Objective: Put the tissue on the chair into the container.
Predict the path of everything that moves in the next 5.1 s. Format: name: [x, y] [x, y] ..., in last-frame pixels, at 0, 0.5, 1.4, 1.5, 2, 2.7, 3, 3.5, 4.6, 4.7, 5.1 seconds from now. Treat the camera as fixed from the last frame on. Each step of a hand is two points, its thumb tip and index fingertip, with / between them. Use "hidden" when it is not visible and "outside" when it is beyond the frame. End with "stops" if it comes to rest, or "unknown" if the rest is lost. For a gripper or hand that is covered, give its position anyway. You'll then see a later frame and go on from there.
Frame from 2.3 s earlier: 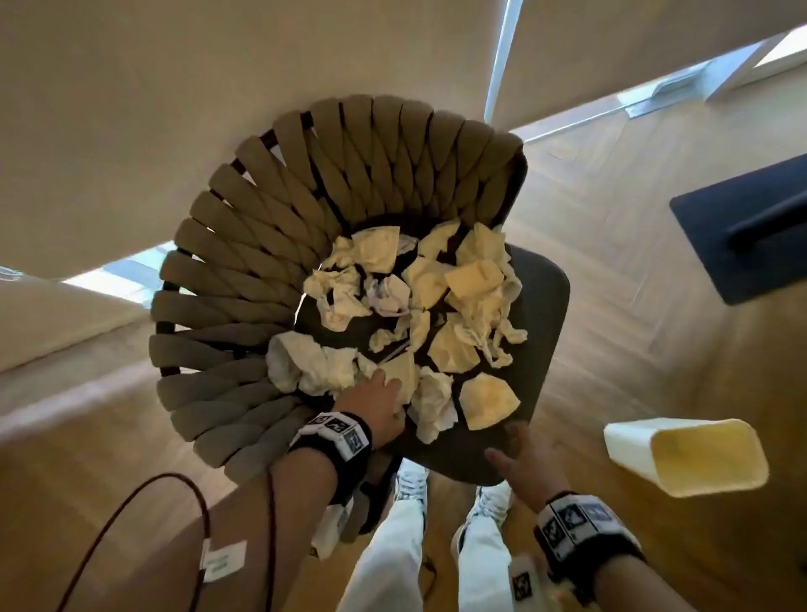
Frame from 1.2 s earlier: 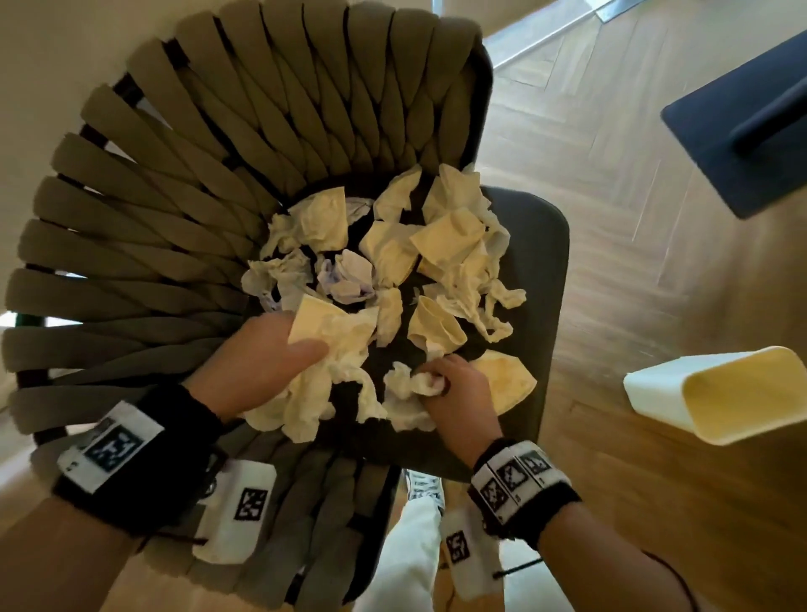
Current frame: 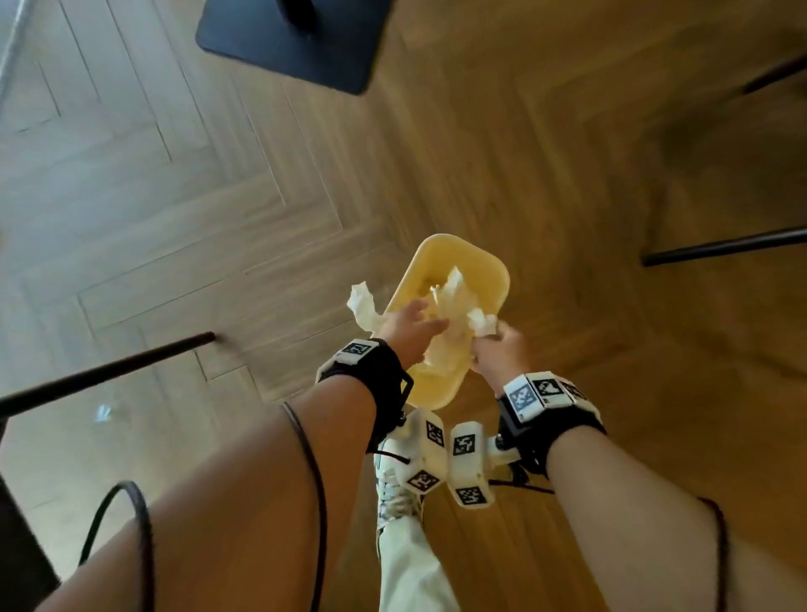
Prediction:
crumpled cream tissue: [445, 318] [374, 345] hidden hidden hidden hidden hidden hidden hidden hidden hidden
flattened paper cup: hidden hidden outside outside outside outside outside outside [455, 353] [454, 343] hidden
long twisted tissue: outside outside outside outside outside outside outside outside [379, 347] [407, 335] [446, 371]
left hand: [450, 318]/[437, 307] [260, 418]/[265, 436] outside outside outside outside outside outside [395, 343]/[390, 358] [416, 326]/[418, 333] [451, 352]/[441, 326]
right hand: [474, 337]/[469, 322] [381, 389]/[375, 383] outside outside outside outside outside outside [458, 334]/[459, 343] [458, 327]/[458, 337] [478, 331]/[470, 336]

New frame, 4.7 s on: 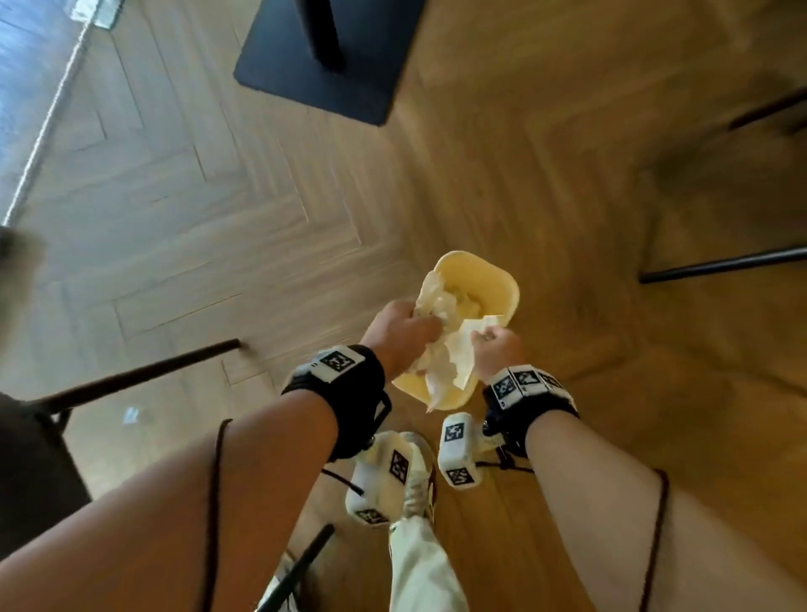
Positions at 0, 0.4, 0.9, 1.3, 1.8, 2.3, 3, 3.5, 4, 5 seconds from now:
long twisted tissue: [435, 334] [464, 371] [389, 350] hidden hidden hidden hidden hidden hidden hidden
left hand: [442, 327]/[443, 334] [467, 355]/[456, 332] [269, 428]/[277, 438] outside outside outside outside outside outside outside
right hand: [475, 331]/[474, 342] [492, 335]/[484, 340] [317, 399]/[309, 407] outside outside outside outside outside outside outside

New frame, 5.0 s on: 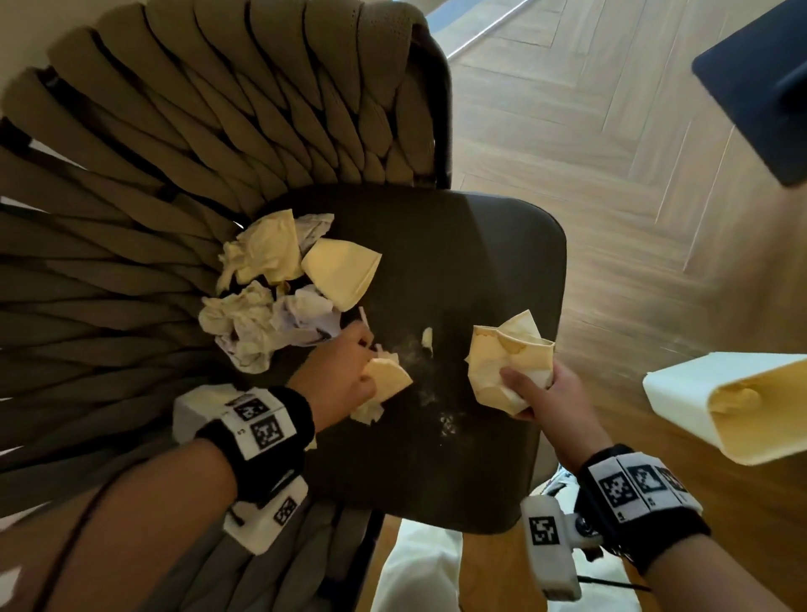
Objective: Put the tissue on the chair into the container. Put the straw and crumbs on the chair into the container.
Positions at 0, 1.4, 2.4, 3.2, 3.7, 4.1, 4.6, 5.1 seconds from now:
flattened paper cup: [520, 334] outside hidden hidden hidden hidden hidden hidden
crushed paper cup: [507, 370] outside hidden hidden hidden hidden hidden hidden
flattened paper cup: [385, 376] outside hidden hidden hidden hidden hidden hidden
large white tissue: [204, 409] [204, 409] [204, 409] [204, 409] [204, 409] [204, 409] [248, 424] [299, 387]
white bent straw: [364, 318] [364, 318] [364, 318] [480, 349] [431, 312] [435, 347] [435, 353] [398, 263]
left hand: [375, 376]/[379, 358] outside [480, 375]/[460, 374] [420, 382]/[422, 373] [388, 365]/[388, 365] [406, 361]/[406, 358] [289, 420]/[233, 385] [299, 339]/[284, 304]
right hand: [505, 367]/[515, 351] outside [666, 402]/[650, 398] [457, 352]/[438, 363] [420, 337]/[423, 340] [402, 344]/[386, 352] [397, 356]/[417, 381] [355, 292]/[362, 307]

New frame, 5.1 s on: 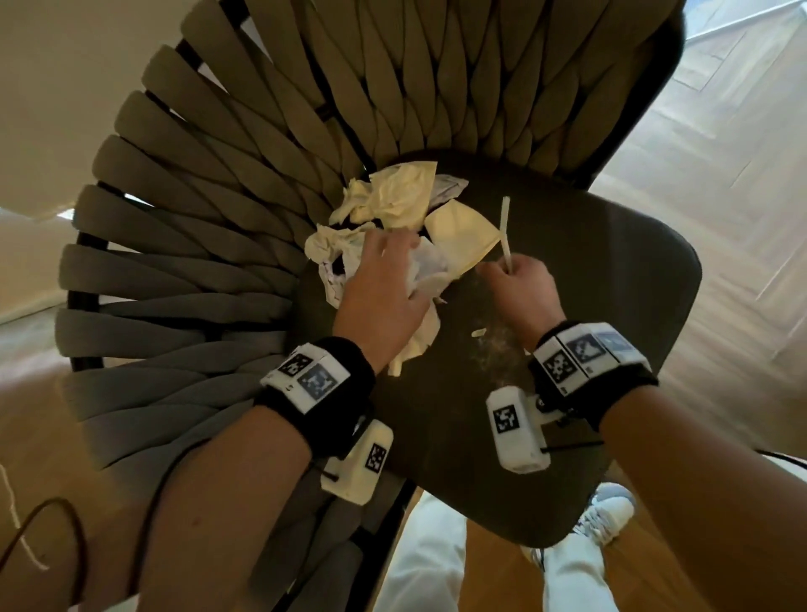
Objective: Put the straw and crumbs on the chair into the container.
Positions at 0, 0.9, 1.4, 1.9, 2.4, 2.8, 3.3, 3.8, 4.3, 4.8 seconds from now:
flattened paper cup: [462, 236] [517, 288] outside outside outside outside hidden hidden hidden hidden
crumpled purple-white paper: [426, 266] [465, 346] outside outside hidden hidden hidden hidden hidden hidden
large white tissue: [416, 332] [450, 399] outside outside outside outside hidden hidden hidden hidden
white bent straw: [507, 252] [571, 302] outside hidden hidden hidden hidden hidden hidden hidden
small white paper crumb: hidden hidden [447, 306] [447, 306] [447, 306] [447, 306] [447, 306] [452, 317] [531, 344] [566, 367]
left hand: [420, 287]/[418, 249] [471, 360]/[471, 317] outside outside outside [772, 433]/[745, 430] [432, 317]/[428, 300] [448, 313]/[449, 307] [522, 343]/[517, 345] [500, 295]/[494, 275]
right hand: [481, 262]/[480, 278] [529, 290]/[533, 298] outside outside outside outside [533, 383]/[533, 375] [475, 323]/[473, 321] [515, 308]/[491, 310] [558, 329]/[524, 329]

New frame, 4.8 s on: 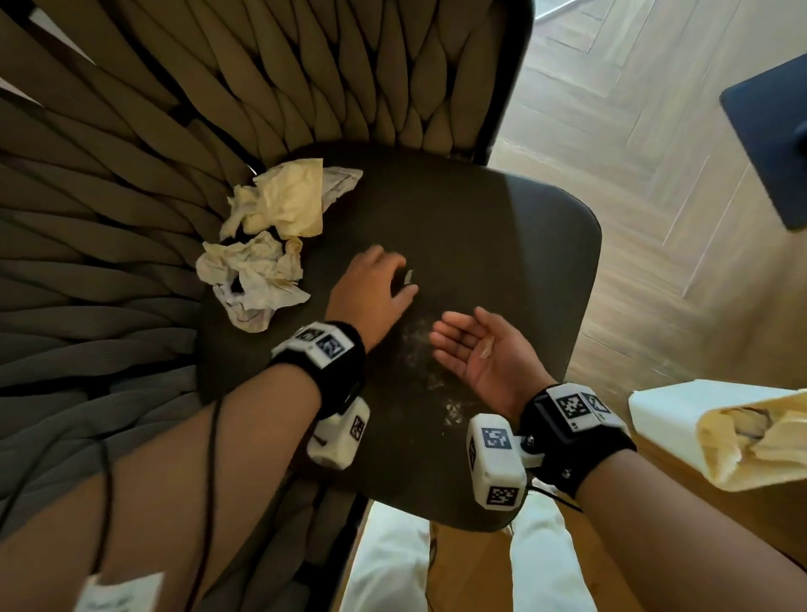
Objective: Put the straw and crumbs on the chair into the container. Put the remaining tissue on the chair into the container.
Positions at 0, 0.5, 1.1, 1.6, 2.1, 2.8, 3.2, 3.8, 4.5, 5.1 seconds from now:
crumpled printed tissue: [252, 279] [252, 279] [279, 269] [321, 276] [385, 281] [698, 418] outside outside hidden hidden
crushed paper cup with tissue: [282, 199] [282, 199] [282, 199] [282, 199] [282, 199] [282, 199] hidden hidden [297, 199] [318, 228]
left hand: [413, 286]/[405, 266] [445, 334]/[451, 324] [303, 289]/[269, 260] [328, 289]/[322, 261] [386, 290]/[386, 294] [788, 379]/[770, 361] [731, 378]/[731, 388] [760, 382]/[747, 389] [311, 205]/[262, 153] [318, 218]/[299, 195]
right hand: [474, 311]/[441, 318] [446, 298]/[411, 303] [382, 281]/[397, 302] [377, 260]/[363, 308] [391, 254]/[370, 292] [743, 373]/[705, 341] outside [802, 432]/[776, 429] [413, 275]/[413, 261] [310, 236]/[310, 201]

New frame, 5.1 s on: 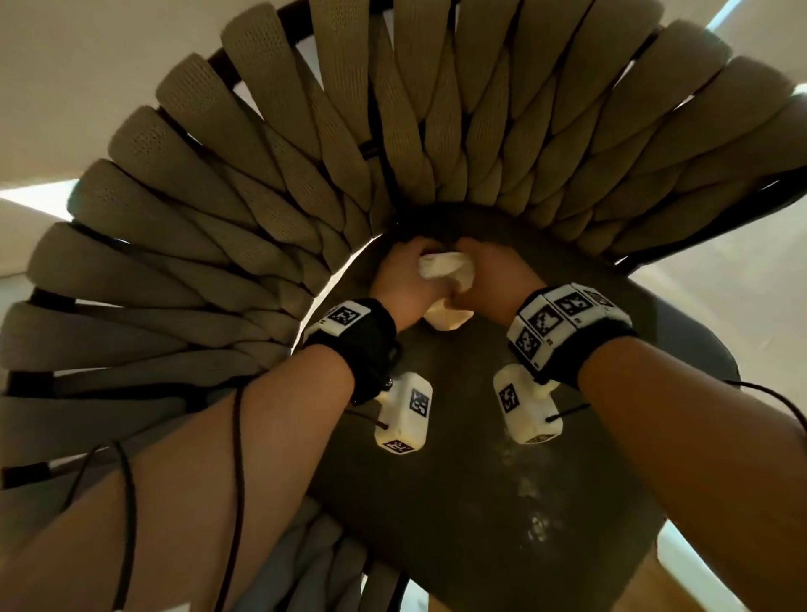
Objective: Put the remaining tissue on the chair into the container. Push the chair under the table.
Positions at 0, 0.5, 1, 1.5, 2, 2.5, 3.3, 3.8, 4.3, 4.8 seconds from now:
crushed paper cup with tissue: [446, 288] [572, 383] outside outside outside stops
left hand: [459, 285]/[441, 251] [584, 354]/[572, 328] outside outside/[802, 602] outside outside outside [108, 175]/[173, 185] [128, 204]/[174, 197] [253, 331]/[304, 325]
right hand: [445, 299]/[450, 260] [572, 377]/[585, 349] outside outside outside outside outside outside/[58, 334] [54, 377]/[128, 347] [199, 530]/[294, 505]

